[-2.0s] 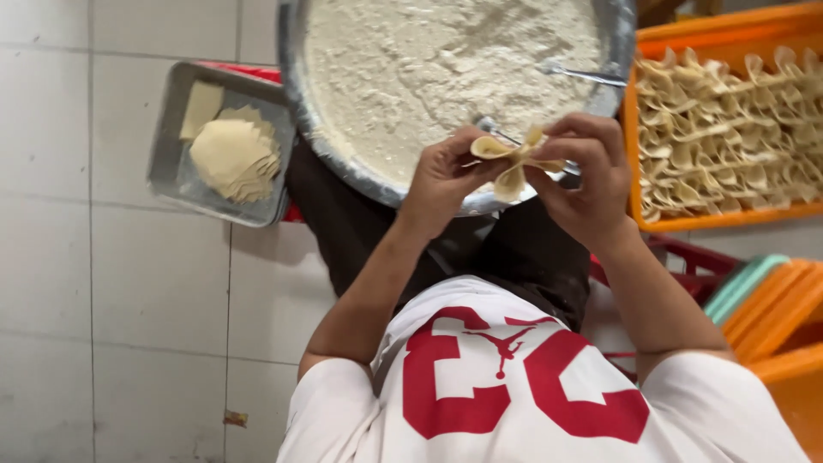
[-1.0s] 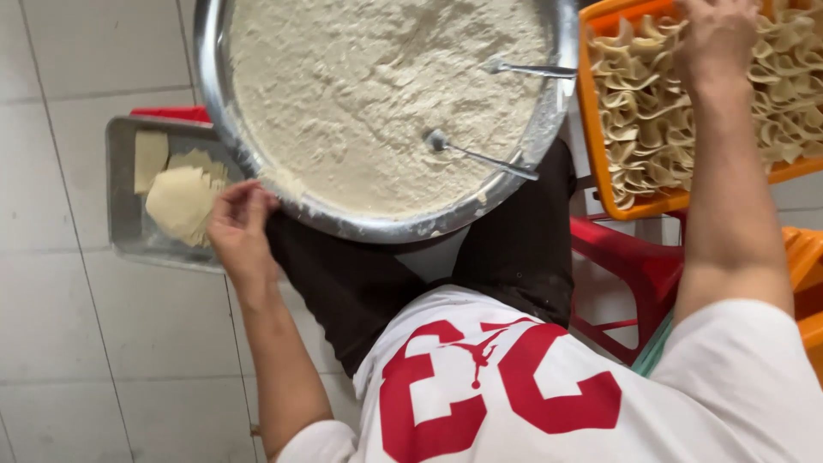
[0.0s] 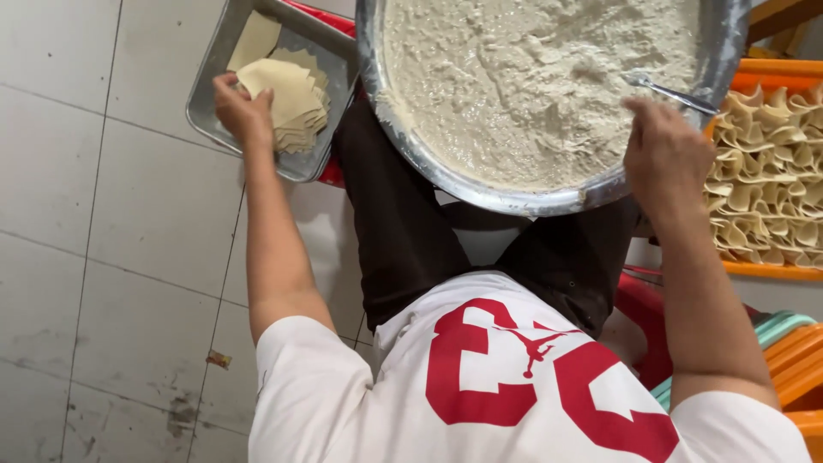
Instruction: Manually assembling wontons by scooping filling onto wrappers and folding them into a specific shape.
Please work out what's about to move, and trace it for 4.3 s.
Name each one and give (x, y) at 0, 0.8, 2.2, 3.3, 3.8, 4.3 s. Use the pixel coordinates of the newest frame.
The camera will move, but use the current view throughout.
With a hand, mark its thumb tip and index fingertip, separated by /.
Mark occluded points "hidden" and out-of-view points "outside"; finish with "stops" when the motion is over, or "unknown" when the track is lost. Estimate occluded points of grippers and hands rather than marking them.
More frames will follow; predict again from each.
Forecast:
metal spoon: (615, 87) (579, 66) hidden (604, 125) stops
wonton wrapper: (275, 85) (349, 89) (561, 140) (629, 165) outside outside
left hand: (269, 90)/(236, 77) (339, 93)/(332, 70) (523, 119)/(560, 129) (610, 154)/(616, 135) unknown
right hand: (637, 113)/(627, 105) (606, 82)/(584, 68) (593, 139)/(615, 138) (635, 164)/(615, 175) outside (815, 122)/(808, 109)

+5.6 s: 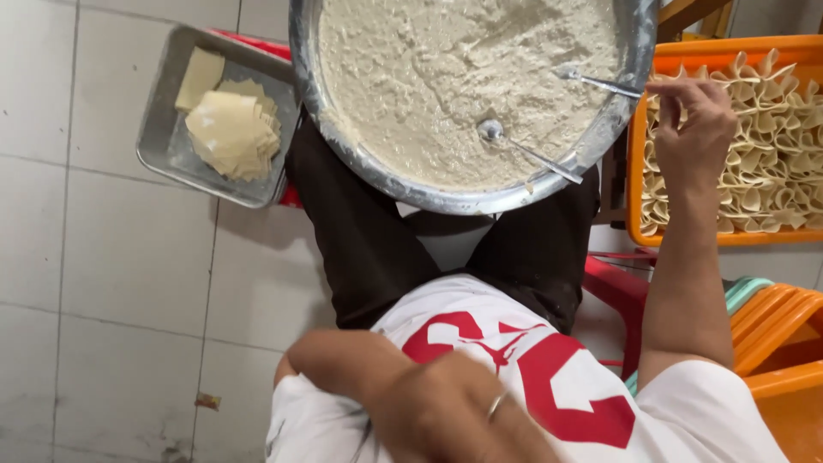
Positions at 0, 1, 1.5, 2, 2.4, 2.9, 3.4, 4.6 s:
metal spoon: (527, 150) (521, 146) (538, 117) (526, 78) (521, 88) (496, 102) (490, 117) hidden
wonton wrapper: (225, 123) (225, 117) (228, 116) (200, 126) (298, 114) (368, 117) (452, 109) (526, 123)
left hand: (375, 421)/outside (244, 125)/(207, 119) (234, 125)/(194, 122) (187, 112)/(175, 103) (296, 124)/(282, 98) (346, 107)/(360, 103) (423, 90)/(443, 86) (524, 123)/(527, 113)
right hand: (666, 94)/(654, 87) (539, 157)/(530, 149) (568, 140)/(557, 129) (556, 87)/(531, 80) (540, 94)/(522, 88) (527, 116)/(507, 104) (528, 161)/(502, 130) (564, 148)/(580, 134)

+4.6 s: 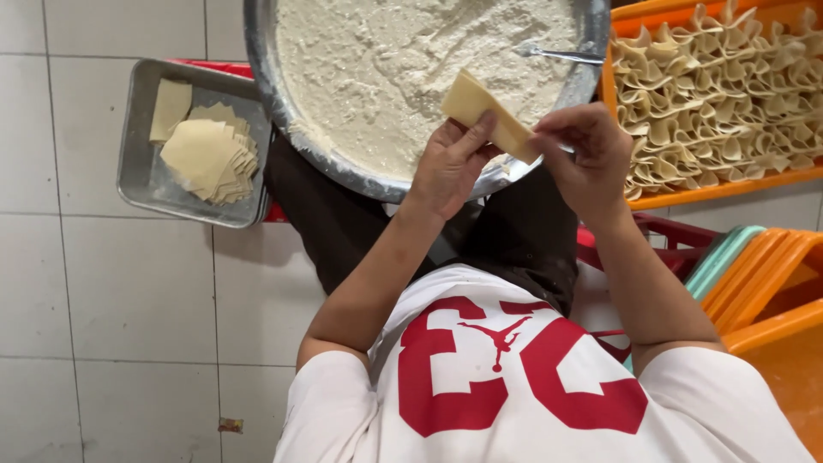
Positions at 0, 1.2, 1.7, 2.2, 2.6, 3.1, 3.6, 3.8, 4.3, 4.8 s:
metal spoon: hidden (510, 130) (510, 130) (510, 130) (510, 130) (506, 98) (491, 37) (499, 28) (460, 65) (464, 66)
wonton wrapper: (490, 117) (670, 49) outside hidden hidden hidden hidden hidden hidden hidden
wonton wrapper: (199, 152) (199, 152) (199, 152) (199, 152) (199, 152) (200, 144) (195, 145) (194, 144) (191, 120) (350, 84)
left hand: (490, 116)/(492, 106) (540, 101)/(540, 79) (443, 69)/(438, 61) (423, 72)/(420, 66) (201, 152)/(184, 147) (188, 146)/(165, 149) (174, 147)/(142, 138) (163, 156)/(158, 147) (158, 122)/(163, 105) (333, 88)/(341, 71)
right hand: (531, 136)/(545, 120) (677, 49)/(671, 48) outside outside (554, 109)/(553, 98) (520, 111)/(505, 96) (515, 52)/(492, 40) (520, 40)/(502, 24) (471, 76)/(455, 66) (488, 80)/(465, 68)

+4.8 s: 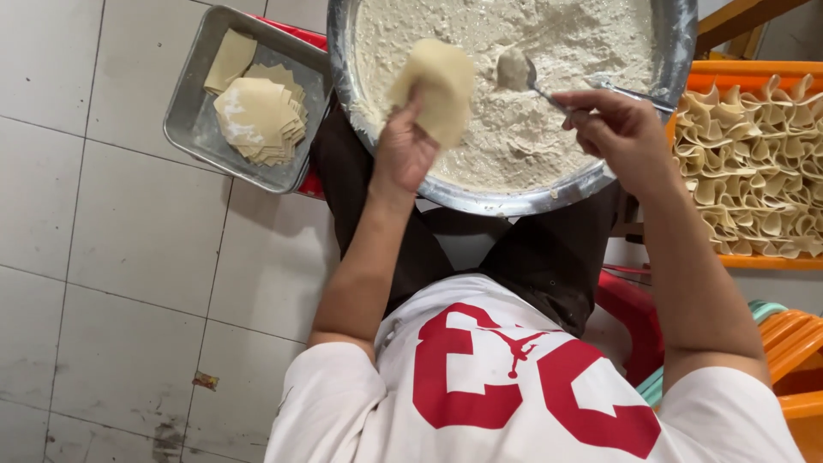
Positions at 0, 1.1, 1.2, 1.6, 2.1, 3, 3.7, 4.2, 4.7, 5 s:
metal spoon: (547, 96) (564, 142) (564, 142) (564, 142) (564, 142) (564, 142) (564, 142) (550, 127) (561, 65) (556, 72)
wonton wrapper: (435, 90) (511, 154) (521, 159) (536, 133) (574, 141) outside hidden hidden hidden hidden
wonton wrapper: (252, 111) (252, 111) (252, 111) (252, 111) (252, 111) (252, 111) (252, 111) (243, 96) (249, 98) (242, 94)
left hand: (421, 92)/(426, 74) (492, 119)/(521, 113) (502, 136)/(534, 137) (533, 130)/(536, 111) (568, 148)/(558, 123) (467, 91)/(462, 81) (231, 116)/(203, 105) (239, 95)/(212, 92) (244, 102)/(225, 102) (235, 92)/(220, 74)
right hand: (576, 119)/(557, 102) (557, 160)/(558, 158) (555, 152)/(574, 148) (584, 150)/(599, 149) (582, 166)/(595, 167) outside (665, 98)/(676, 119) (582, 141)/(568, 132) (589, 81)/(567, 64) (575, 86)/(560, 69)

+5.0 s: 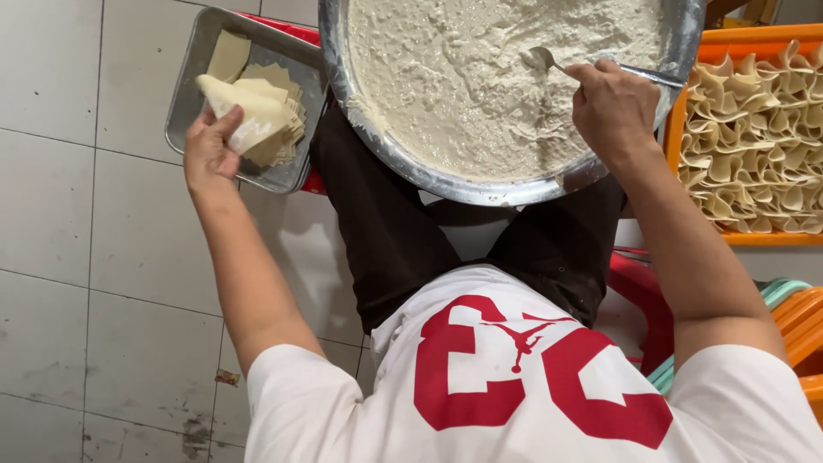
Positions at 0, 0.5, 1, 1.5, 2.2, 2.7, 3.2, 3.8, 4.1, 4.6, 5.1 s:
metal spoon: (563, 69) (545, 87) (564, 67) (518, 101) (592, 139) (592, 139) (592, 139) (592, 139) (592, 139) (592, 139) (564, 130)
wonton wrapper: (247, 111) (351, 105) (448, 100) (480, 100) (497, 108) (541, 114) (560, 137) (621, 159) outside outside hidden
left hand: (240, 108)/(225, 90) (349, 111)/(344, 79) (419, 83)/(443, 81) (445, 76)/(472, 75) (467, 84)/(492, 89) (514, 116)/(529, 111) (558, 144)/(556, 113) (583, 160)/(587, 127) (482, 101)/(477, 82) (266, 137)/(263, 135) (239, 108)/(209, 109)
right hand: (584, 82)/(567, 65) (580, 105)/(558, 92) (589, 74)/(568, 66) (558, 132)/(537, 108) (551, 152)/(570, 113) (577, 126)/(601, 135) (560, 168)/(584, 163) (623, 168)/(605, 166) outside outside (590, 145)/(596, 131)

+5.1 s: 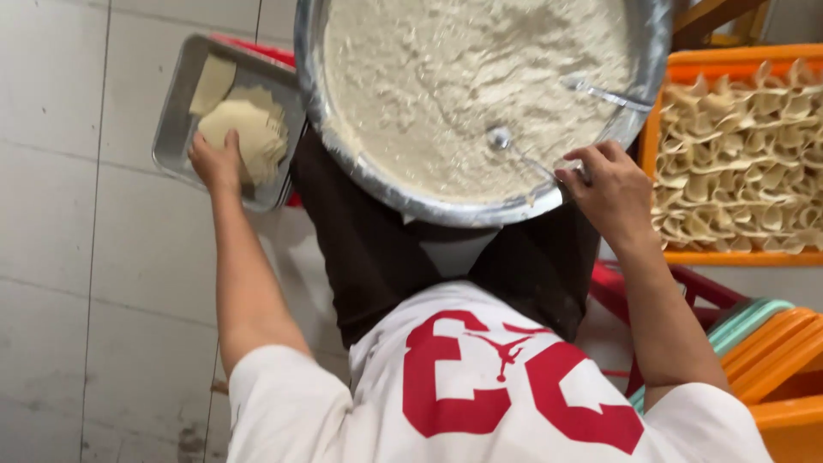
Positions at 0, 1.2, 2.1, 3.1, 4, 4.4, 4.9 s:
metal spoon: (530, 161) (550, 87) (474, 135) (544, 148) stops
wonton wrapper: (235, 129) (315, 136) (446, 127) (483, 173) (525, 152) (561, 163) outside
left hand: (232, 131)/(203, 133) (297, 137)/(300, 115) (408, 116)/(434, 111) (441, 151)/(482, 143) (523, 162)/(512, 148) (531, 163)/(536, 120) (302, 126)/(295, 122)
right hand: (562, 172)/(567, 159) (576, 95)/(561, 87) (517, 173)/(484, 144) (531, 180)/(546, 186) (531, 174)/(545, 178) (579, 172)/(564, 171) outside

